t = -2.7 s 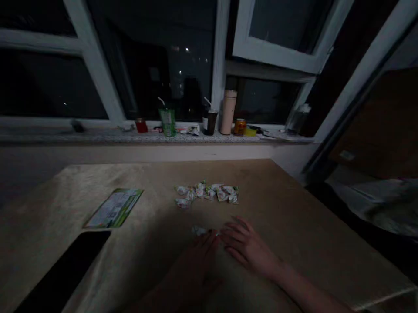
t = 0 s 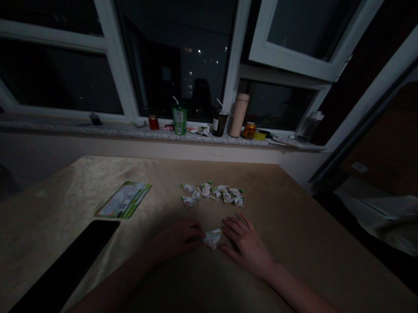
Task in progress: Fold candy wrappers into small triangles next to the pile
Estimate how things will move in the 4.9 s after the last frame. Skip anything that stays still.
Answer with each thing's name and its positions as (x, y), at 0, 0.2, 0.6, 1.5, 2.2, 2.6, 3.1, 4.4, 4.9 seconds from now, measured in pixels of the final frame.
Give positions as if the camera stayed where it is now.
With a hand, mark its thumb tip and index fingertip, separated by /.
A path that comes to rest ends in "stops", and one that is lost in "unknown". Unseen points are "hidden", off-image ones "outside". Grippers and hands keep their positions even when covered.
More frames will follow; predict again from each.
left hand: (201, 242)/(206, 241) (200, 242)/(204, 241) (198, 244)/(205, 242) (192, 249)/(206, 240) (201, 242)/(201, 242) (201, 239)/(199, 238) (198, 239)/(203, 229) (197, 241)/(208, 222) (196, 240)/(208, 222)
right hand: (221, 248)/(219, 230) (213, 249)/(215, 227) (215, 244)/(212, 229) (217, 239)/(210, 238) (217, 244)/(212, 242) (214, 252)/(206, 242) (213, 253)/(204, 246) stops

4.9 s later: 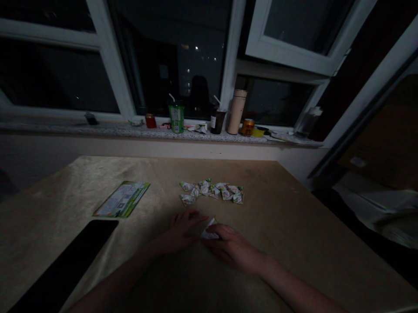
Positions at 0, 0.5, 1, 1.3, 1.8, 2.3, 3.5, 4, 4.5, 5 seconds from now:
left hand: (196, 238)/(208, 219) (200, 236)/(205, 217) (201, 237)/(211, 221) (201, 236)/(211, 219) (207, 242)/(213, 221) (209, 250)/(210, 219) (200, 230)/(210, 219) (198, 225)/(207, 221) (198, 226)/(207, 219) (208, 235)/(205, 215)
right hand: (212, 251)/(201, 244) (213, 251)/(202, 244) (219, 234)/(216, 228) (218, 233)/(217, 229) (214, 228)/(214, 228) (209, 227)/(212, 229) (214, 233)/(207, 220) (215, 232)/(204, 226) (213, 231)/(206, 225) (210, 232)/(209, 219)

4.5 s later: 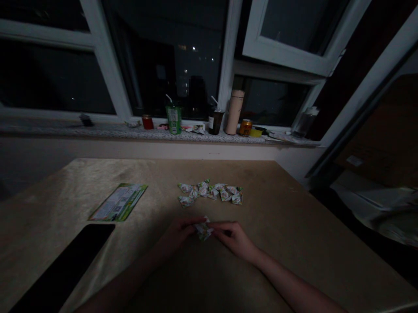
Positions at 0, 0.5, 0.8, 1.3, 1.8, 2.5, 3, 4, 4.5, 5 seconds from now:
white and green candy wrapper: (203, 230) (203, 229) (204, 227) (204, 229) (205, 232) (210, 241) (211, 246) (207, 230) (207, 230) (209, 226)
left hand: (197, 228)/(206, 221) (207, 237)/(204, 217) (208, 235)/(205, 234) (207, 237)/(203, 243) (209, 239)/(203, 246) (208, 231)/(206, 246) (210, 235)/(203, 252) (204, 225)/(203, 239) (203, 226)/(203, 241) (203, 227)/(207, 234)
right hand: (212, 233)/(205, 228) (209, 234)/(208, 221) (211, 230)/(211, 231) (211, 232)/(211, 233) (208, 234)/(208, 235) (212, 229)/(215, 238) (209, 232)/(213, 242) (210, 227)/(212, 241) (212, 228)/(213, 240) (207, 237)/(210, 236)

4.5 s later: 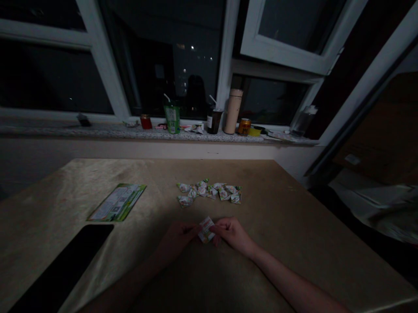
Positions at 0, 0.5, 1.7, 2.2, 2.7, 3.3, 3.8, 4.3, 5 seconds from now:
left hand: (202, 226)/(203, 240) (202, 226)/(206, 233) (202, 233)/(205, 218) (201, 232)/(204, 224) (202, 265)/(210, 246) (204, 281)/(211, 243) (202, 239)/(206, 235) (201, 234)/(204, 237) (202, 225)/(199, 228)
right hand: (211, 227)/(212, 239) (206, 236)/(209, 235) (211, 239)/(212, 232) (211, 243)/(207, 235) (214, 243)/(202, 235) (217, 254)/(206, 235) (215, 248)/(204, 238) (211, 241)/(207, 238) (212, 225)/(214, 229)

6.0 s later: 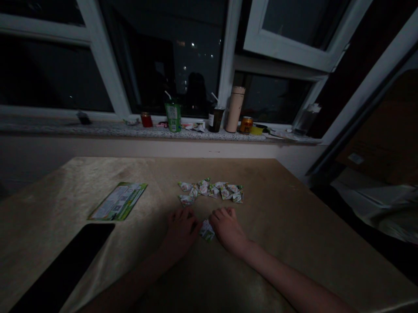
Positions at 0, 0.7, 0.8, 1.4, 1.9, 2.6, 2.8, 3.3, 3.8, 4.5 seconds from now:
left hand: (199, 221)/(198, 224) (216, 271)/(214, 236) (217, 272)/(214, 237) (218, 271)/(212, 233) (212, 266)/(212, 232) (213, 269)/(213, 231) (213, 269)/(214, 231) (213, 276)/(212, 231) (203, 245)/(213, 231) (198, 238)/(203, 237)
right hand: (212, 222)/(212, 224) (211, 223)/(211, 224) (211, 223)/(211, 224) (215, 235)/(207, 231) (218, 236)/(210, 231) (218, 236)/(212, 234) (216, 239)/(208, 235) (215, 235)/(209, 237) (215, 239)/(209, 234) (205, 248)/(203, 233)

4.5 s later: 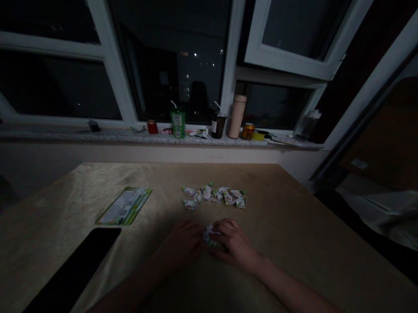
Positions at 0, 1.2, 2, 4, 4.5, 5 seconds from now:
left hand: (202, 243)/(207, 242) (207, 239)/(207, 231) (207, 237)/(208, 235) (207, 246)/(211, 241) stops
right hand: (209, 254)/(207, 239) (215, 238)/(214, 240) (222, 234)/(221, 235) (192, 240)/(186, 234) (218, 245)/(221, 241) (214, 245)/(216, 247)

